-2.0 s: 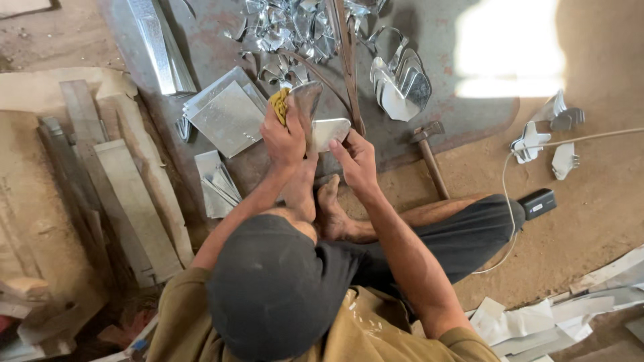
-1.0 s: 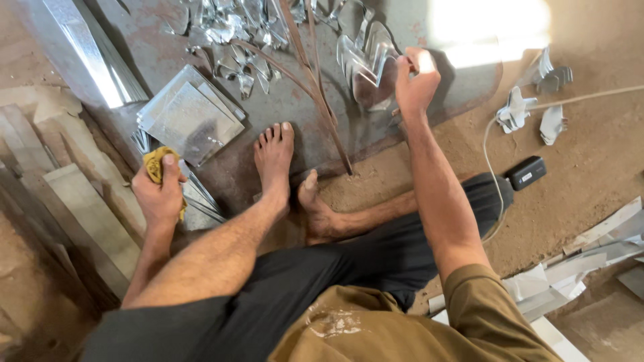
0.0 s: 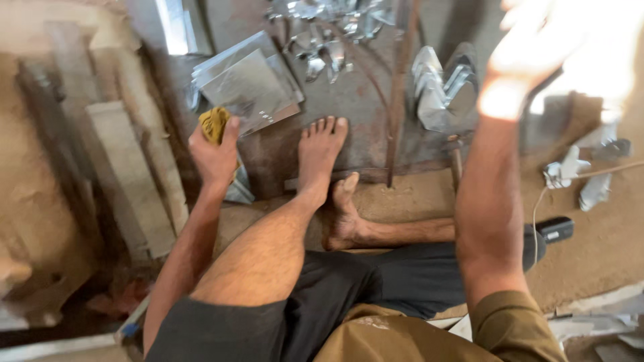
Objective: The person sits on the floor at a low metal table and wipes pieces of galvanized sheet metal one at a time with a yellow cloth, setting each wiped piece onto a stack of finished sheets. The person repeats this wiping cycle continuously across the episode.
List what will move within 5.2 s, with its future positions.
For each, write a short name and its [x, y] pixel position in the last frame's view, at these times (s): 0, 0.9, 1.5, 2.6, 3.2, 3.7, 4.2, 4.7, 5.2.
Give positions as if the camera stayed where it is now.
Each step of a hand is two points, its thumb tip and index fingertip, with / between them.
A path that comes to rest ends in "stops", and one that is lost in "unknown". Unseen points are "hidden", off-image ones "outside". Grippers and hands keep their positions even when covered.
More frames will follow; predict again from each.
yellow cloth: [213, 125] [206, 129] [244, 76] [307, 117] [307, 98] outside [329, 24] stops
square galvanized metal sheet: [247, 93] [244, 99] [353, 106] [353, 109] [347, 93] outside outside outside outside
long rusty metal shears: [399, 75] [399, 75] [399, 75] [399, 75] [399, 75] [404, 67] [409, 50] stops
left hand: [231, 119]/[227, 123] [198, 110]/[206, 109] [211, 47]/[261, 42] [299, 93]/[315, 81] [328, 100]/[311, 54] outside [349, 9]/outside [351, 11]/outside [352, 13]/outside
right hand: [500, 23]/[487, 27] [267, 104]/[269, 104] [380, 138]/[374, 133] [383, 130]/[382, 132] [386, 116]/[387, 111] [378, 203]/[381, 194] [385, 205]/[380, 200] [380, 197]/[383, 179] [382, 177]/[402, 153]

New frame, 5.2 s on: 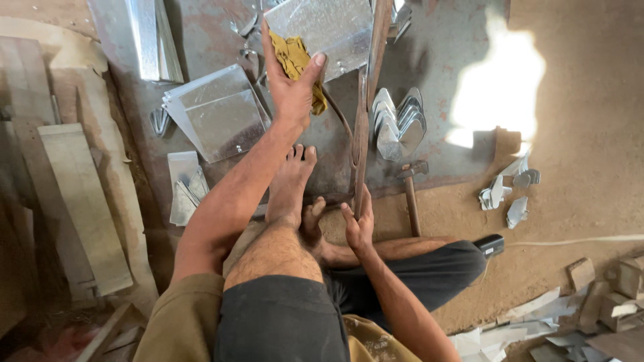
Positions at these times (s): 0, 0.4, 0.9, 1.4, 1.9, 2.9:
yellow cloth: [297, 65] [295, 74] [293, 76] [291, 74] [289, 78] [283, 78]
square galvanized metal sheet: [322, 35] [327, 52] [332, 61] [334, 67] [338, 67] [338, 61]
long rusty metal shears: [367, 99] [364, 108] [363, 111] [361, 117] [363, 116] [361, 111]
left hand: [319, 60]/[266, 21] [317, 69]/[269, 31] [316, 74]/[280, 37] [314, 70]/[295, 46] [312, 65]/[303, 60] [314, 51]/[300, 57]
right hand: [344, 203]/[362, 182] [343, 209]/[360, 186] [345, 216]/[363, 191] [345, 215]/[359, 190] [347, 223]/[348, 204] [343, 218]/[356, 193]

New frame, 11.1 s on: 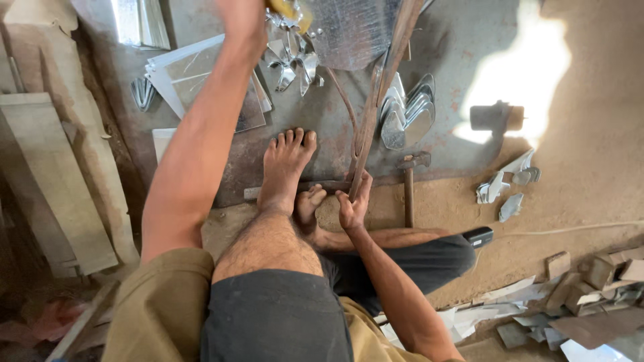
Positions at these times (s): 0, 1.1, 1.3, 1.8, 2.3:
yellow cloth: [288, 12] [315, 66] [318, 68] [313, 63] [314, 85]
square galvanized metal sheet: [350, 32] [359, 61] [362, 62] [356, 60] [348, 69]
long rusty metal shears: [376, 88] [377, 107] [377, 108] [375, 103] [379, 118]
left hand: outside [342, 64]/[323, 43] [341, 68]/[323, 46] [340, 64]/[318, 42] [338, 82]/[306, 54]
right hand: [340, 193]/[356, 169] [336, 207]/[340, 187] [341, 204]/[337, 190] [343, 205]/[336, 193] [340, 231]/[330, 215]

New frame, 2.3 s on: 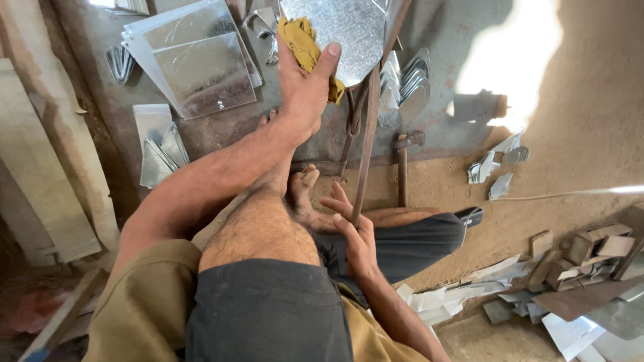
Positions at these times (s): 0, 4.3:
long rusty metal shears: [374, 88] [371, 59]
right hand: [336, 207]/[325, 193] [334, 167]/[350, 145]

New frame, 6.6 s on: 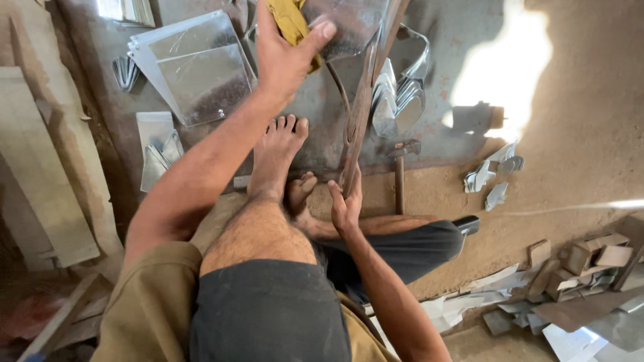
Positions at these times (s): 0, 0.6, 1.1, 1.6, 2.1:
yellow cloth: [292, 25] [298, 12] [292, 12] [292, 25] [295, 15]
left hand: [328, 27]/outside [327, 25]/outside [324, 28]/outside [322, 30]/[309, 13] [322, 34]/[304, 23]
right hand: [331, 183]/[351, 157] [332, 176]/[355, 154] [333, 176]/[353, 155] [332, 178]/[352, 155] [335, 186]/[340, 165]

